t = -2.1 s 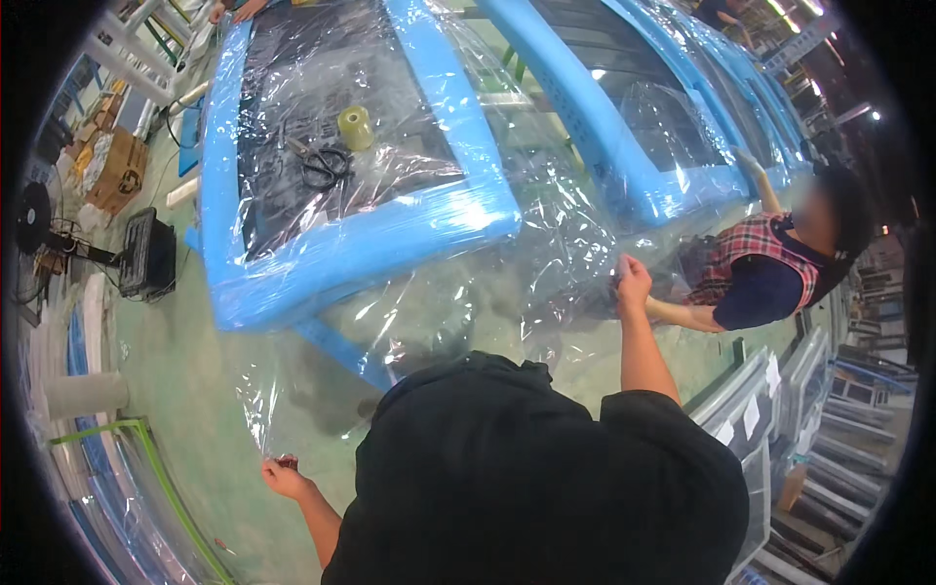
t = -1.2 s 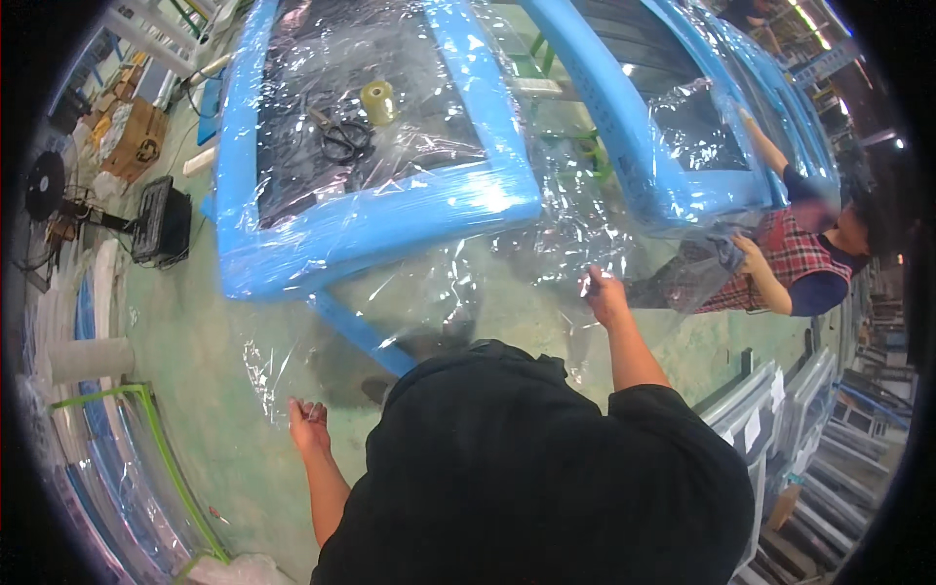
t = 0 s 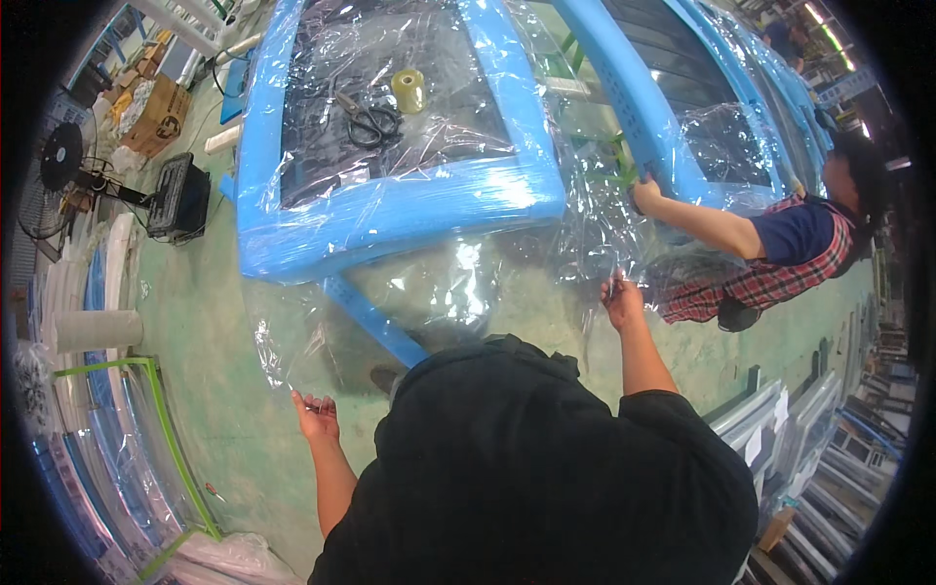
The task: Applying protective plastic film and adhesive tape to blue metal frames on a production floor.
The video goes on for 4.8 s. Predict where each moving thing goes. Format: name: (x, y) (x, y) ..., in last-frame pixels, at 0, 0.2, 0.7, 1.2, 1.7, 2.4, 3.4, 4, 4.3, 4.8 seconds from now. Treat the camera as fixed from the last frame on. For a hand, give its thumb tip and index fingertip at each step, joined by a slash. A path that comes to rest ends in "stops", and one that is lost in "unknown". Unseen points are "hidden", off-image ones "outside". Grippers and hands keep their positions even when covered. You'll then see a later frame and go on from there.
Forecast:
clear plastic film: (424, 219) (426, 221) (403, 215) (400, 204) (425, 210) (424, 198) (409, 191) (397, 191) (386, 193) (399, 190)
left hand: (289, 393)/(309, 396) (290, 392)/(310, 397) (279, 412)/(281, 410) (297, 302)/(292, 285) (306, 296)/(294, 284) (488, 269)/(500, 248) (487, 245)/(491, 234) (324, 320)/(319, 327) (296, 312)/(289, 318) (335, 271)/(332, 276)
right hand: (621, 268)/(614, 275) (621, 272)/(615, 276) (598, 325)/(599, 334) (521, 242)/(521, 236) (534, 255)/(534, 257) (576, 255)/(588, 248) (470, 221)/(477, 236) (484, 212)/(486, 224) (490, 206)/(493, 217) (491, 205)/(491, 215)

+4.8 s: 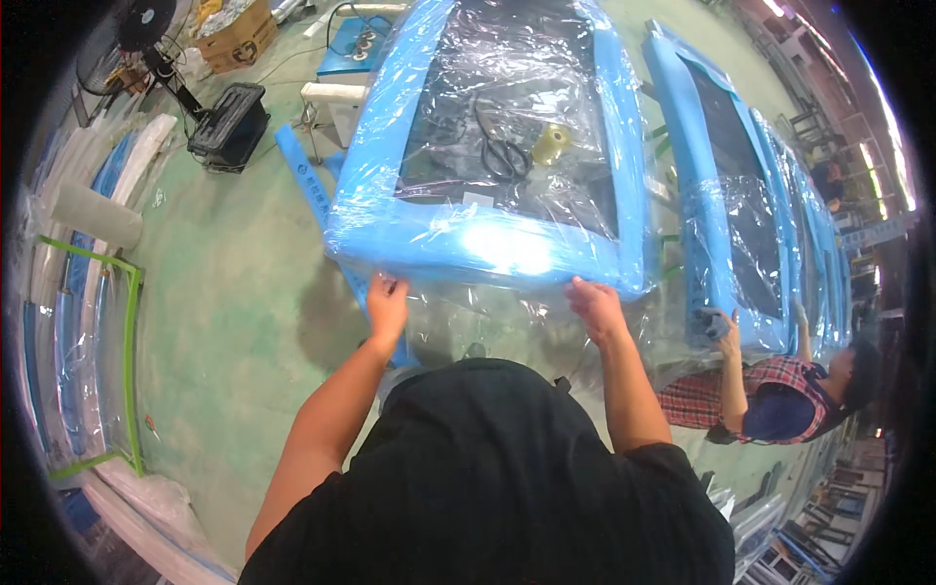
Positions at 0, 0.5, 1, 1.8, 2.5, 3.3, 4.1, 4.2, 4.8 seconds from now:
clear plastic film: (497, 231) (496, 236) (492, 232) (522, 222) (505, 210) (483, 219) (514, 225) (518, 225) (512, 213)
left hand: (400, 280)/(394, 283) (397, 289)/(395, 278) (444, 313)/(436, 309) (451, 311)/(438, 294) (547, 283)/(578, 298) (550, 287)/(565, 294) (548, 277)/(557, 286) (548, 278)/(556, 287) (551, 275)/(571, 276)
right hand: (576, 278)/(569, 285) (563, 287)/(558, 291) (571, 287)/(566, 291) (555, 279)/(557, 288) (541, 280)/(545, 277) (468, 345)/(468, 366) (498, 390)/(490, 388) (509, 391)/(502, 389) (579, 250)/(562, 260)

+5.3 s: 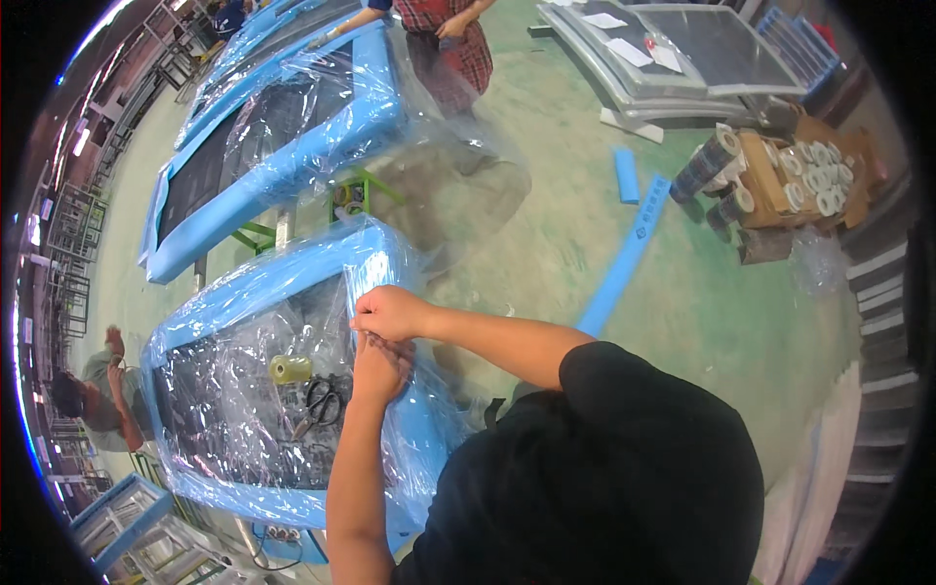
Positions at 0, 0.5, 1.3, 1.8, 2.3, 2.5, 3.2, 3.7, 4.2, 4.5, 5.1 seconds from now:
clear plastic film: (351, 392) (344, 381) (347, 373) (357, 373) (362, 376) (362, 389) (362, 381) (359, 371) stops
left hand: (401, 347)/(398, 328) (381, 336)/(386, 318) (389, 335)/(402, 314) (387, 343)/(406, 323) (403, 408)/(401, 403) (463, 435)/(460, 432) (478, 427)/(475, 427) (428, 471)/(428, 483) (405, 473)/(417, 476) stops
right hand: (354, 323)/(367, 325) (347, 329)/(361, 326) (409, 235)/(405, 236) (360, 240)/(363, 238) (357, 232)/(358, 228) (354, 234)/(355, 230) (351, 239)/(355, 236) (354, 235)/(363, 237) (357, 241)/(368, 241) (358, 241)/(370, 240) (365, 241)/(374, 238)

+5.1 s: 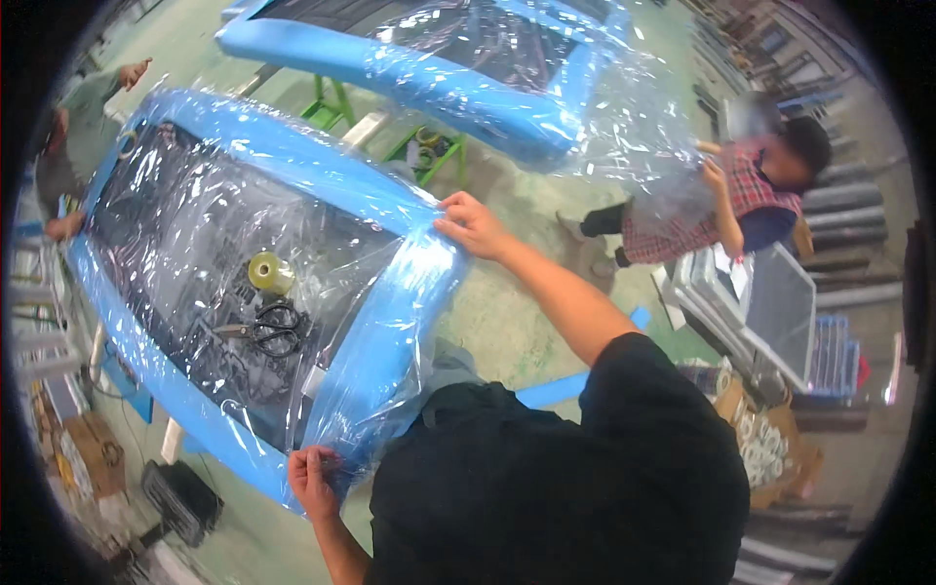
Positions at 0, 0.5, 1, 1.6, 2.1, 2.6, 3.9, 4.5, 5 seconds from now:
clear plastic film: (336, 333) (325, 336) (317, 342) (319, 367) (316, 358) (311, 360) (306, 367) stops
left hand: (309, 453)/(316, 458) (309, 456)/(315, 462) (313, 455)/(321, 459) (309, 448)/(315, 452) (311, 455)/(315, 460) (309, 453)/(314, 456) (296, 468)/(291, 467) (373, 488)/(357, 475) (371, 485)/(359, 479)
right hand: (441, 227)/(447, 230) (439, 235)/(453, 233) (441, 232)/(456, 229) (446, 228)/(454, 211) (476, 238)/(457, 210) (370, 291)/(331, 278) (330, 445)/(327, 427) (361, 477)/(355, 477) (373, 493)/(365, 489)

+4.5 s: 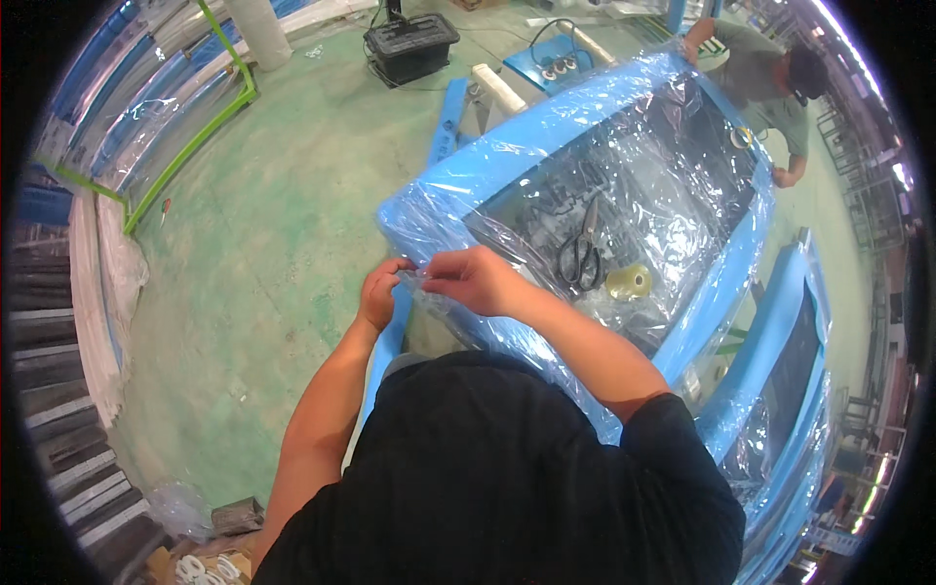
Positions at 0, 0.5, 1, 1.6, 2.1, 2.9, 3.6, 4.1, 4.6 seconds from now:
clear plastic film: (548, 285) (549, 281) (556, 280) (552, 281) (556, 293) (530, 299) (563, 312) stops
left hand: (395, 279)/(411, 268) (398, 279)/(405, 267) (409, 259)/(401, 255) (430, 220)/(428, 226) (442, 210)/(436, 213) (419, 186)/(418, 187) (413, 190)/(409, 196) (417, 188)/(411, 197) (423, 199)/(430, 191)
right hand: (433, 290)/(433, 282) (421, 300)/(426, 292) (466, 242)/(468, 251) (489, 293)/(490, 286) (511, 284)/(514, 280) (632, 471)/(639, 456) (584, 461)/(591, 455) (595, 453)/(598, 450) (606, 441)/(603, 440)

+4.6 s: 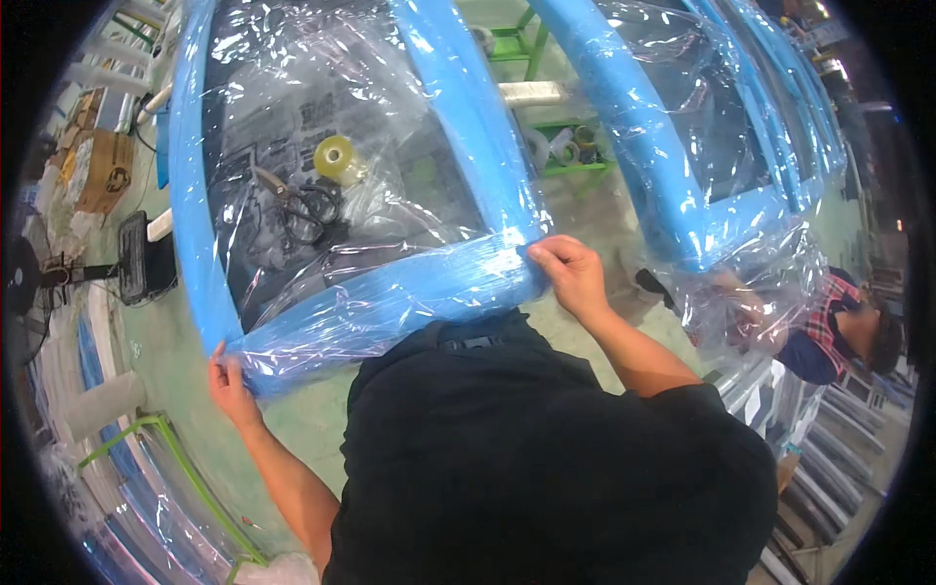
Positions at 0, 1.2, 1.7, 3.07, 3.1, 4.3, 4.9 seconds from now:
clear plastic film: (351, 256) (332, 261) (350, 256) (351, 240) (352, 240) (344, 240) (355, 225)
left hand: (228, 358)/(225, 346) (230, 335)/(237, 345) (235, 332)/(225, 324) (231, 316)/(213, 302) (231, 316)/(212, 303) (236, 321)/(207, 303) (235, 305)/(218, 285)
right hand: (534, 252)/(532, 253) (549, 241)/(551, 238) (536, 237)/(544, 241) (515, 218)/(529, 225) stops

